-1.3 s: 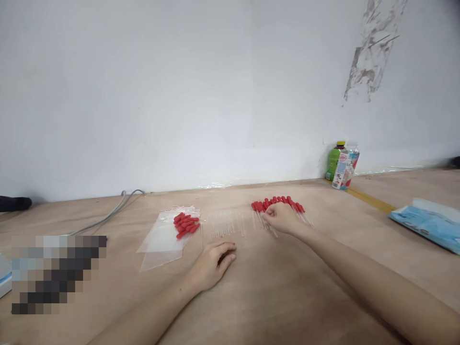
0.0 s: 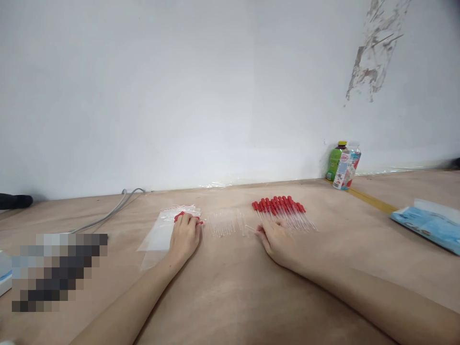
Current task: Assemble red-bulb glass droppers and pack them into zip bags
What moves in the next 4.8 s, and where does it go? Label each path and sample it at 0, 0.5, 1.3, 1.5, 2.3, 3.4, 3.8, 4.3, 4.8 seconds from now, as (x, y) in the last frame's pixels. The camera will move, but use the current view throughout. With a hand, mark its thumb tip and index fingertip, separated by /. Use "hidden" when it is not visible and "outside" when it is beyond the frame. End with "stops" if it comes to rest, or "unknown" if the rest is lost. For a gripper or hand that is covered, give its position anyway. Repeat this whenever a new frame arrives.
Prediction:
red rubber bulb: hidden (235, 244) (237, 253) (237, 255) (235, 250) hidden hidden hidden hidden
glass dropper tube: (254, 231) (251, 243) (251, 251) (252, 253) (248, 251) hidden hidden hidden hidden
glass dropper tube: hidden hidden hidden hidden hidden hidden (246, 216) (255, 246) (253, 252)
left hand: (200, 223)/(202, 224) (235, 245)/(237, 247) (240, 255)/(244, 259) (242, 258)/(244, 263) (238, 254)/(240, 249) (203, 229)/(204, 228) (196, 224)/(196, 225) (238, 249)/(244, 248) (242, 254)/(246, 256)
right hand: (259, 231)/(259, 234) (257, 247)/(253, 248) (257, 252)/(254, 257) (258, 251)/(254, 256) (252, 248)/(252, 256) (246, 217)/(250, 220) (248, 218)/(250, 219) (261, 252)/(255, 250) (258, 255)/(251, 258)

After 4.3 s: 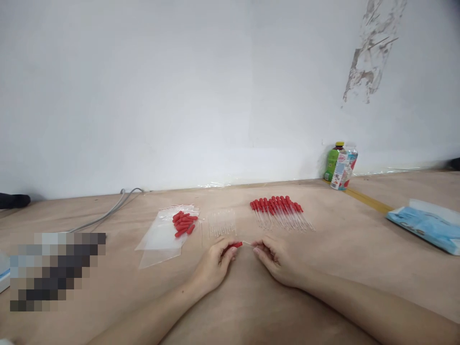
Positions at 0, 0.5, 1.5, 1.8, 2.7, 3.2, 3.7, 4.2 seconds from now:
red rubber bulb: (236, 245) (235, 251) (235, 260) (248, 208) hidden hidden hidden hidden
glass dropper tube: (252, 245) (251, 251) (247, 259) (259, 219) hidden hidden hidden hidden
glass dropper tube: hidden hidden hidden (243, 223) (246, 225) (247, 235) (247, 247) (248, 251)
left hand: (236, 247)/(242, 247) (239, 253)/(243, 255) (241, 262)/(245, 262) (207, 228)/(206, 223) (185, 222)/(190, 220) (230, 247)/(235, 244) (235, 245)/(239, 248) (237, 252)/(239, 255)
right hand: (259, 251)/(253, 249) (255, 254)/(249, 257) (250, 258)/(251, 268) (260, 219)/(256, 220) (248, 215)/(254, 218) (251, 234)/(250, 235) (253, 251)/(248, 252) (253, 250)/(250, 255)

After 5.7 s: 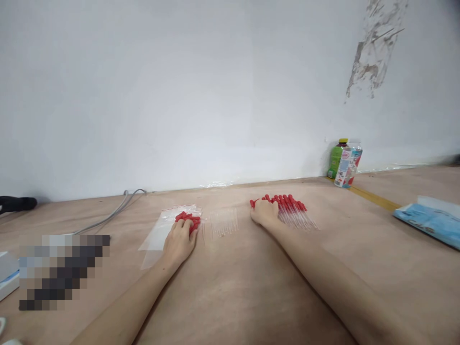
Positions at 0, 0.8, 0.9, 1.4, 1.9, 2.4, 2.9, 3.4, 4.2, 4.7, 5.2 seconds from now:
red rubber bulb: hidden hidden hidden (235, 247) (235, 251) (236, 259) (236, 260) (250, 213) hidden hidden hidden
glass dropper tube: (236, 219) (235, 217) (238, 211) (254, 244) (251, 251) (251, 255) (248, 255) (262, 223) hidden hidden hidden
red rubber bulb: hidden hidden hidden hidden hidden hidden hidden hidden hidden (194, 226) (221, 246)
left hand: (195, 229)/(193, 228) (195, 229)/(193, 225) (199, 229)/(197, 223) (241, 249)/(242, 251) (241, 254)/(243, 255) (244, 260)/(243, 266) (243, 260)/(244, 266) (232, 252)/(234, 237) (215, 234)/(215, 234) (201, 227)/(197, 232) (224, 249)/(226, 248)
right hand: (253, 207)/(256, 209) (236, 215)/(239, 217) (240, 214)/(241, 216) (262, 248)/(255, 247) (259, 255)/(251, 255) (259, 255)/(252, 258) (250, 255)/(252, 268) (263, 221)/(265, 231) (237, 217)/(242, 219) (233, 221)/(236, 219) (234, 220)/(238, 219)

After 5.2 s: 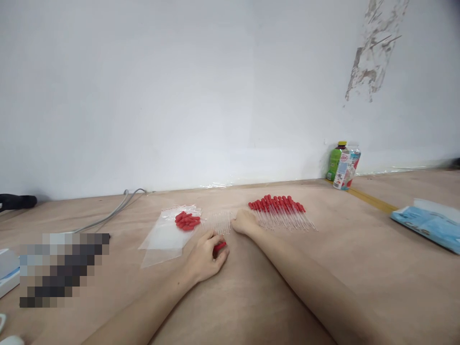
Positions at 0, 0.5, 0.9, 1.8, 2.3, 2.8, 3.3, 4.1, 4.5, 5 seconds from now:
red rubber bulb: (221, 246) (225, 242) (229, 244) (232, 255) (233, 255) (231, 251) (255, 206) hidden hidden hidden
glass dropper tube: (231, 220) (250, 238) (248, 244) (247, 252) (247, 253) (244, 253) (262, 217) hidden hidden hidden
glass dropper tube: hidden hidden hidden hidden hidden hidden hidden hidden (229, 224) (245, 229)
left hand: (223, 248)/(226, 247) (227, 243)/(229, 245) (230, 245)/(233, 249) (236, 255)/(238, 260) (238, 257)/(238, 260) (234, 254)/(236, 251) (233, 257)/(239, 245) (233, 257)/(239, 245) (219, 238)/(222, 238) (200, 217)/(201, 222)
right hand: (234, 220)/(237, 220) (257, 240)/(251, 239) (255, 248)/(244, 244) (252, 250)/(242, 252) (251, 254)/(246, 258) (248, 253)/(247, 263) (261, 207)/(263, 214) (241, 208)/(246, 209) (232, 219)/(233, 219) (250, 230)/(249, 232)

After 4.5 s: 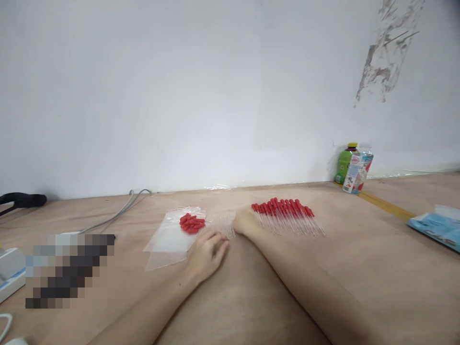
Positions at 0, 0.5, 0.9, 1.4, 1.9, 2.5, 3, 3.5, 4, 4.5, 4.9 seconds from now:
red rubber bulb: hidden hidden (202, 208) (233, 240) (234, 240) (236, 249) (234, 250) (235, 250) (263, 205) hidden hidden
glass dropper tube: (234, 227) (252, 233) (254, 236) (253, 241) (250, 244) (249, 248) (250, 249) (249, 251) hidden hidden hidden
left hand: (225, 241)/(228, 241) (205, 219)/(206, 224) (206, 212)/(207, 210) (237, 243)/(232, 244) (238, 242)/(232, 240) (239, 249)/(240, 253) (241, 253)/(241, 254) (240, 254)/(242, 250) (236, 253)/(239, 248) (229, 241)/(230, 239) (197, 218)/(199, 216)
right hand: (237, 222)/(238, 221) (257, 234)/(256, 236) (260, 240)/(253, 240) (259, 246)/(254, 245) (256, 250)/(251, 248) (254, 249)/(251, 253) (252, 249)/(248, 253) (252, 250)/(251, 258) (264, 210)/(268, 217) (236, 218)/(240, 220) (236, 222)/(239, 224)

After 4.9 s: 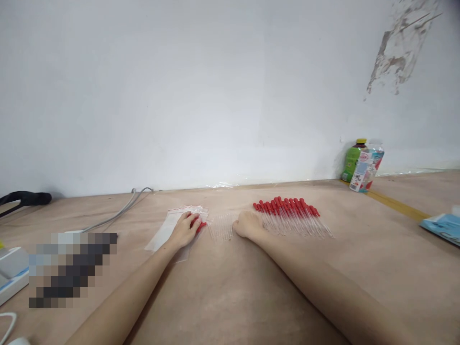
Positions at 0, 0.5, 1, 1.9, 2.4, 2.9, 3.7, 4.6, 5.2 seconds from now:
red rubber bulb: hidden hidden hidden (236, 244) (237, 248) (238, 253) (246, 240) hidden hidden
glass dropper tube: (234, 227) hidden hidden (254, 245) (253, 250) (252, 251) (261, 245) hidden hidden
stack of clear zip bags: (167, 231) (180, 232) (183, 235) stops
pile of red rubber bulbs: (197, 223) (210, 222) stops
left hand: (199, 217)/(201, 215) (220, 224)/(220, 222) (221, 223)/(220, 225) (239, 246)/(241, 248) (241, 252)/(242, 254) (243, 256)/(244, 259) (240, 253)/(239, 238) (229, 243)/(230, 244) (219, 234)/(214, 241)
right hand: (238, 222)/(241, 223) (261, 231)/(264, 232) (259, 227)/(262, 229) (260, 250)/(254, 248) (259, 254)/(253, 254) (259, 251)/(253, 255) (264, 241)/(263, 250) (246, 217)/(251, 219) (238, 220)/(242, 221)

